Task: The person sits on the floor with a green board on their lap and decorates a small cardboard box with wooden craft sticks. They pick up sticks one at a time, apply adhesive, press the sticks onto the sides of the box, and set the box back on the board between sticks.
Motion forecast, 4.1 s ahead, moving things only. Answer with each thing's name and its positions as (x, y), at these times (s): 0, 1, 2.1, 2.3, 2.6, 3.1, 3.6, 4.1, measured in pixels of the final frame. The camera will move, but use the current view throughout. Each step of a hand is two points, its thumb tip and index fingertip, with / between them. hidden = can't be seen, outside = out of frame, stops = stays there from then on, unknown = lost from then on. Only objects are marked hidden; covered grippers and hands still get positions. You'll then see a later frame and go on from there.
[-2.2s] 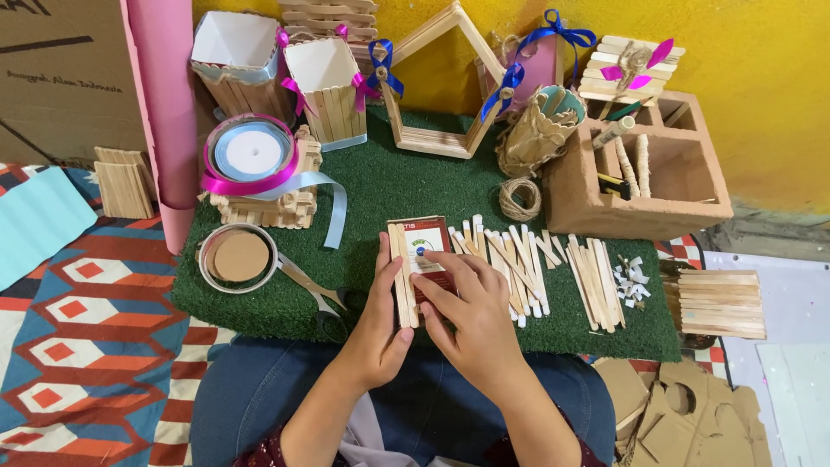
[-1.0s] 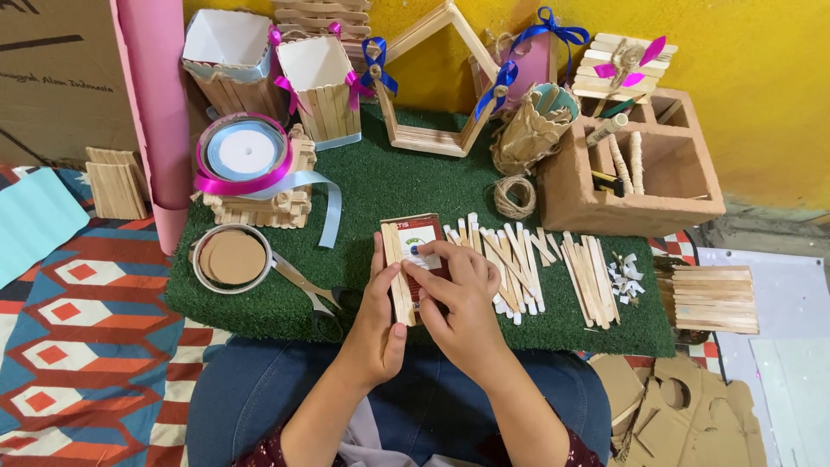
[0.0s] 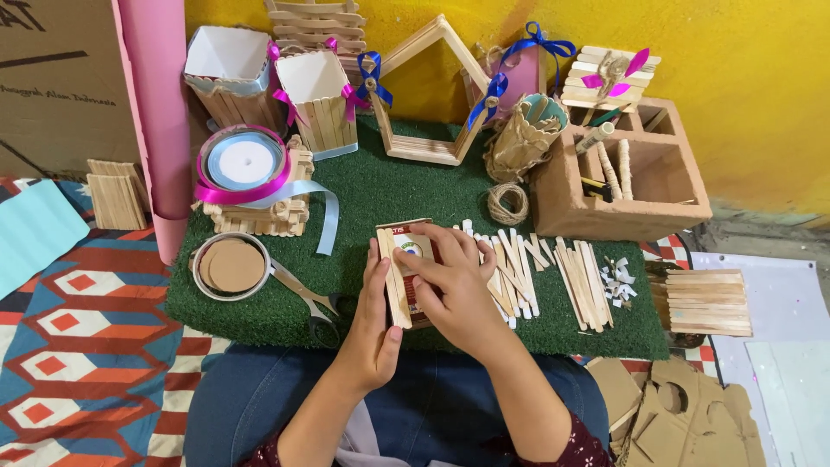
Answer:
small red cardboard box: (410, 270) (415, 271) (419, 272) (419, 273) (427, 275) stops
wooden craft stick with taped ends: hidden hidden hidden hidden (532, 285) (498, 335) (470, 449) (468, 447)
left hand: (399, 318)/(388, 257) (400, 324)/(389, 253) (420, 321)/(420, 283) (421, 320)/(417, 284) (427, 324)/(418, 276) (479, 400)/(454, 332) (467, 434)/(474, 419) (462, 453)/(475, 429)
right hand: (422, 285)/(395, 265) (450, 310)/(400, 285) (604, 307)/(602, 291) (578, 312)/(572, 302) (531, 296)/(536, 290) (510, 364)/(509, 353) (493, 446)/(493, 423) (479, 448)/(489, 427)

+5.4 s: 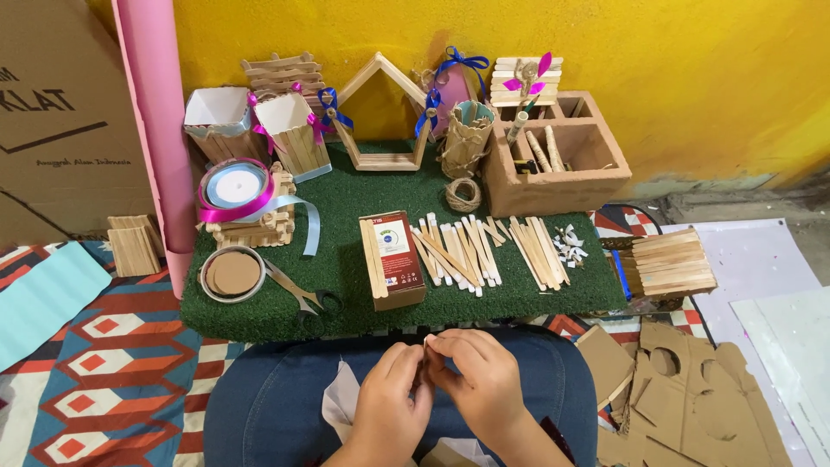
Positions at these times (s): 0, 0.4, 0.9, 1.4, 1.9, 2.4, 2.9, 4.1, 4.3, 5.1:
wooden craft stick with taped ends: (425, 366) (426, 364) (432, 364) (431, 355) (436, 361) (435, 357) (433, 369) (387, 335) (381, 340) (386, 364)
left hand: (425, 383)/(431, 355) (429, 378)/(431, 355) (430, 392)/(437, 349) (432, 378)/(437, 349) (435, 388)/(440, 347) (434, 380)/(440, 349) (438, 360)/(438, 348) (388, 337)/(383, 323) (417, 355)/(415, 343) (425, 356)/(421, 358)
right hand: (427, 369)/(431, 342) (439, 358)/(440, 344) (433, 362)/(437, 347) (437, 360)/(441, 342) (435, 358)/(443, 341) (442, 349)/(444, 336) (522, 288)/(520, 282) (434, 356)/(430, 349) (433, 359)/(430, 352) (435, 357)/(440, 345)

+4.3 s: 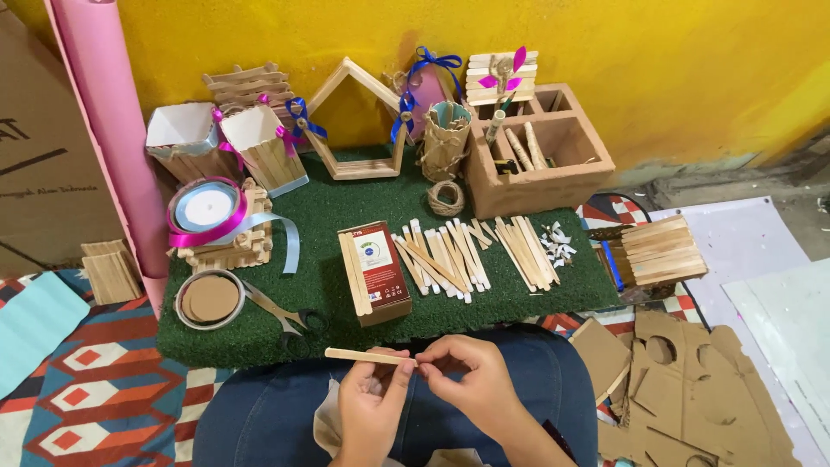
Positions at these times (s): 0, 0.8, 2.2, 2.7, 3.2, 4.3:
wooden craft stick with taped ends: (371, 357) (377, 384) (379, 389) (397, 411) (382, 381) (402, 337)
left hand: (410, 369)/(407, 356) (418, 372)/(413, 374) (415, 371)/(408, 377) (425, 378)/(418, 384) (418, 371)/(413, 373) (422, 356)/(410, 362)
right hand: (427, 374)/(423, 367) (428, 374)/(433, 361) (435, 374)/(436, 360) (425, 383)/(429, 364) (471, 349)/(468, 341) (446, 329)/(438, 313)

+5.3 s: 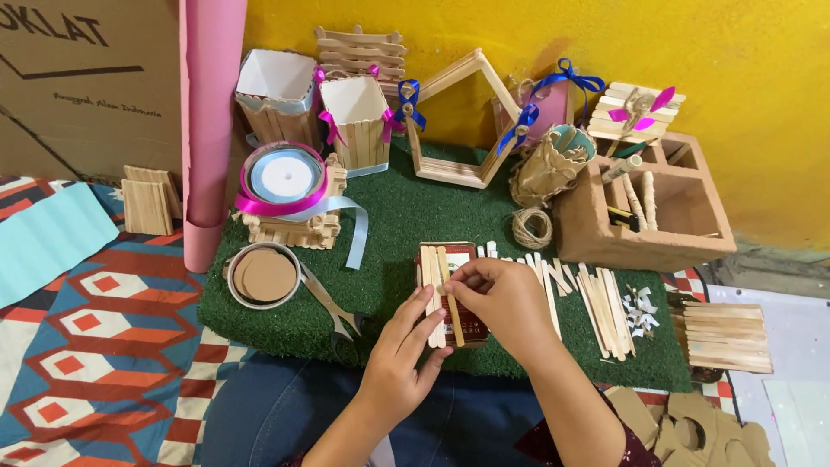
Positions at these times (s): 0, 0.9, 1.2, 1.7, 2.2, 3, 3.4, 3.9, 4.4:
small red cardboard box: (453, 293) (450, 294) (448, 293) (448, 293) (448, 291) (460, 314) (462, 338) stops
wooden craft stick with taped ends: (450, 297) (445, 296) (444, 296) (444, 296) (443, 295) (456, 323) (455, 363) stops
left hand: (450, 348)/(445, 311) (449, 350)/(446, 316) (447, 349)/(444, 311) (446, 349)/(444, 317) (443, 346)/(448, 316) (444, 368)/(458, 351) (456, 407)/(448, 362) (456, 408)/(447, 361) (463, 415)/(450, 363)
right hand: (450, 289)/(455, 292) (461, 302)/(456, 287) (451, 312)/(448, 301) (459, 295)/(453, 282) (454, 290)/(443, 277) (463, 308)/(491, 246) (460, 355)/(474, 292) (456, 351)/(477, 298) (460, 349)/(495, 277)

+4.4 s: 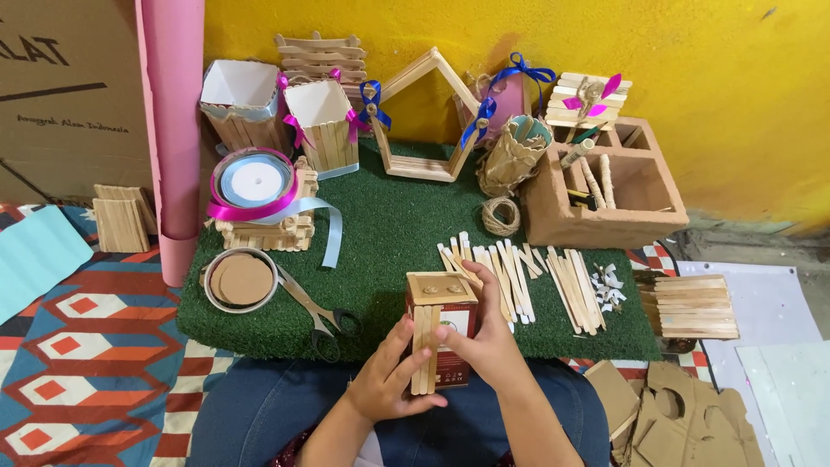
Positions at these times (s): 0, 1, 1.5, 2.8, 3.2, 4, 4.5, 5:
small red cardboard box: (441, 330) (427, 322) (422, 316) (406, 310) (403, 295) (411, 295) stops
wooden craft stick with taped ends: (433, 350) (417, 326) (412, 319) (405, 317) (397, 299) (407, 297) stops
wooden craft stick with taped ends: hidden hidden hidden (487, 291) (473, 279) (491, 364) (475, 438) (477, 455)
left hand: (447, 399)/(430, 349) (438, 374)/(421, 342) (433, 365)/(418, 337) (421, 359)/(401, 324) (412, 343)/(401, 316) (459, 405)/(440, 348) (467, 423)/(465, 411) (470, 455)/(476, 436)
right hand: (438, 334)/(467, 262) (429, 330)/(457, 260) (423, 321)/(452, 258) (422, 312)/(448, 257) (493, 295)/(497, 293) (495, 375)/(493, 364) (490, 422)/(489, 394) (484, 441)/(492, 418)

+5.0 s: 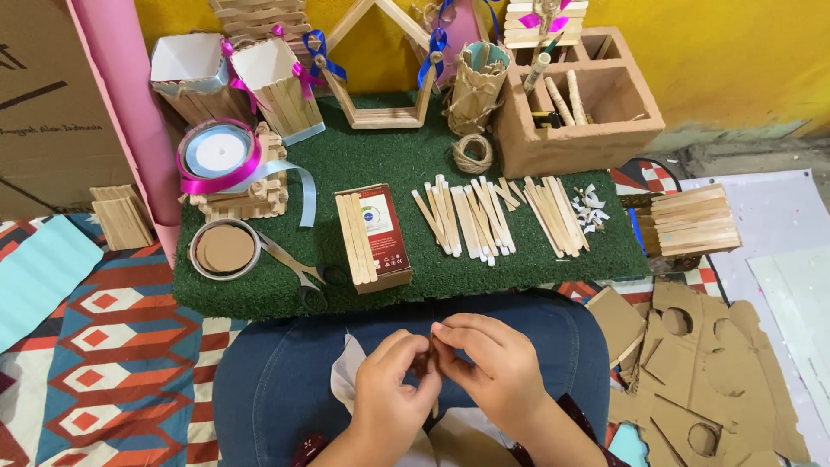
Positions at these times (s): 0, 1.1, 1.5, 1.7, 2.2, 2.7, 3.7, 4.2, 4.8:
wooden craft stick with taped ends: (433, 367) (440, 374) (441, 380) (442, 379) (438, 370) (436, 362) (443, 350) (453, 361) (383, 334)
left hand: (433, 372)/(435, 353) (442, 381)/(441, 369) (441, 380)/(443, 365) (441, 379)/(440, 370) (441, 373)/(440, 360) (436, 368)/(440, 342) (440, 356)/(444, 332) (453, 348)/(452, 346) (372, 320)/(367, 312)
right hand: (439, 354)/(439, 331) (447, 361)/(453, 348) (448, 363)/(451, 342) (448, 358)/(451, 343) (446, 351)/(447, 332) (441, 348)/(444, 335) (450, 343)/(451, 329) (481, 323)/(478, 319) (604, 218)/(608, 217)

